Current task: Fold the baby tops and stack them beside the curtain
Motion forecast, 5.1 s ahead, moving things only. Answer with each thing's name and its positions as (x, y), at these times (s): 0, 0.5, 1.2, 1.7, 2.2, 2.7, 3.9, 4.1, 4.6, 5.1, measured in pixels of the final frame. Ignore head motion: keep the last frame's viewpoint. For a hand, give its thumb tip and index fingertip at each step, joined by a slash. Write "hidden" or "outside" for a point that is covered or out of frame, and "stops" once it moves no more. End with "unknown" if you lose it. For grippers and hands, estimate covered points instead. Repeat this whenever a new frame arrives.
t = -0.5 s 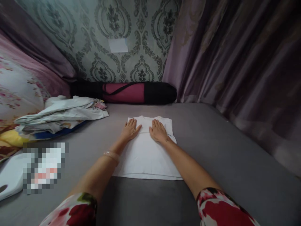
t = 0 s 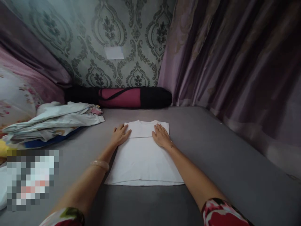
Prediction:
plain white baby top: (143, 151) (143, 151) (143, 151) (143, 151) (143, 151) (143, 151) (145, 150) (146, 150) (149, 165) (147, 143)
left hand: (130, 130)/(128, 125) (127, 129)/(126, 124) (136, 128)/(134, 123) (136, 129)/(133, 124) (140, 152)/(141, 141) (140, 194)/(151, 178) (103, 176)/(117, 170) (99, 173)/(116, 167) (100, 192)/(114, 191) (121, 137)/(124, 135)
right hand: (153, 132)/(155, 126) (153, 132)/(156, 126) (153, 132)/(156, 125) (153, 133)/(157, 126) (153, 149)/(153, 137) (165, 192)/(154, 179) (186, 174)/(175, 170) (190, 171)/(178, 166) (204, 191)/(189, 187) (175, 133)/(172, 132)

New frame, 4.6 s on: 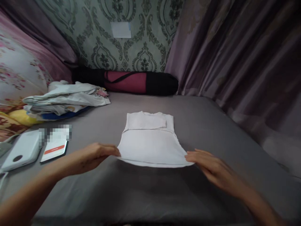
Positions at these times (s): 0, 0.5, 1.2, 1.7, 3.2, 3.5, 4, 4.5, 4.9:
plain white baby top: (151, 141) (150, 126) stops
left hand: (109, 156)/(121, 158) (126, 118)/(129, 116) (130, 115)/(129, 114) (128, 120)/(124, 121) (148, 121)/(147, 116) (146, 121)/(143, 115) (140, 120)/(134, 115) (136, 120)/(131, 115) (149, 125)/(146, 119)
right hand: (198, 165)/(185, 161) (177, 118)/(175, 118) (173, 117)/(173, 119) (178, 123)/(176, 125) (150, 123)/(149, 116) (153, 122)/(154, 116) (161, 123)/(164, 116) (166, 122)/(169, 116) (150, 124)/(151, 117)

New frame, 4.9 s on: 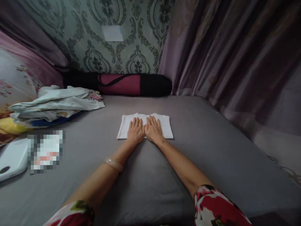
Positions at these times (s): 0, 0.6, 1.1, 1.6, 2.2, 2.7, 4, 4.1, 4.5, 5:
left hand: (145, 127)/(141, 120) (144, 122)/(143, 117) (142, 120)/(138, 115) (135, 120)/(131, 115) (140, 129)/(136, 122) (131, 127)/(129, 121) (130, 123)/(130, 116) (133, 124)/(134, 117) (141, 120)/(139, 115) (138, 120)/(135, 117)
right hand: (146, 125)/(147, 118) (146, 123)/(145, 117) (151, 120)/(153, 115) (159, 119)/(162, 114) (146, 126)/(146, 119) (137, 124)/(138, 118) (140, 120)/(142, 115) (141, 121)/(143, 115) (150, 120)/(155, 114) (158, 122)/(159, 117)

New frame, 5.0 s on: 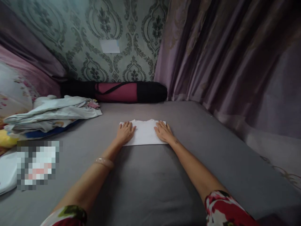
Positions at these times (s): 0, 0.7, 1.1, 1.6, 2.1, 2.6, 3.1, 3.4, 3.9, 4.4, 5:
plain white baby top: (144, 132) (143, 131) (145, 114) (144, 138) stops
left hand: (135, 126)/(133, 124) (127, 123)/(126, 123) (120, 106)/(121, 105) (119, 144)/(126, 144) (143, 137)/(142, 130) (143, 133)/(143, 127) (137, 131)/(134, 125) (136, 131)/(133, 126) (129, 130)/(127, 127) (125, 134)/(123, 129) (122, 133)/(123, 130)
right hand: (155, 127)/(156, 123) (161, 123)/(160, 122) (170, 112)/(167, 110) (170, 145)/(161, 144) (145, 139)/(144, 130) (144, 134)/(143, 127) (150, 133)/(150, 126) (153, 131)/(153, 125) (158, 132)/(159, 126) (158, 132)/(159, 126) (145, 135)/(146, 127)

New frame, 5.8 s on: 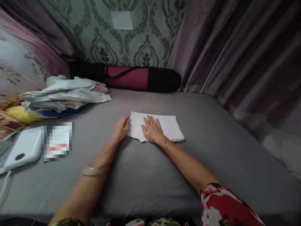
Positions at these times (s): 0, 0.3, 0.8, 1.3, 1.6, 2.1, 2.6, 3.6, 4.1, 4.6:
plain white baby top: (155, 127) (155, 127) (155, 127) (155, 127) (155, 127) (154, 128) (157, 129) (232, 134) (247, 134) (227, 134)
left hand: (129, 120)/(131, 117) (129, 121)/(131, 118) (127, 120)/(130, 117) (129, 120)/(130, 116) (145, 125)/(143, 119) (131, 119)/(127, 120) (136, 121)/(132, 124) (211, 120)/(208, 119) (224, 125)/(222, 123) unknown
right hand: (143, 126)/(145, 118) (137, 124)/(139, 116) (127, 120)/(129, 114) (148, 120)/(147, 113) (165, 126)/(165, 119) (183, 126)/(181, 129) (174, 128)/(175, 130) (246, 134)/(243, 133) (266, 132)/(262, 130) (257, 136)/(256, 135)

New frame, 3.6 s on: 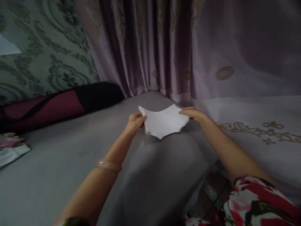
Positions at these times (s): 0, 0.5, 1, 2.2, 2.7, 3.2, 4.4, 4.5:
plain white baby top: (164, 121) (180, 112) (174, 116) (112, 143) stops
white long-sleeved baby top with print: (8, 153) (8, 153) (8, 153) (8, 153) (8, 153) (8, 153) outside outside
left hand: (147, 117)/(146, 117) (163, 114)/(162, 113) unknown
right hand: (179, 113)/(178, 113) (191, 105)/(189, 104) (189, 109)/(190, 108) (158, 122)/(158, 118) (135, 129)/(134, 127) (93, 153)/(94, 149) (89, 156)/(91, 149) (88, 156)/(91, 149)

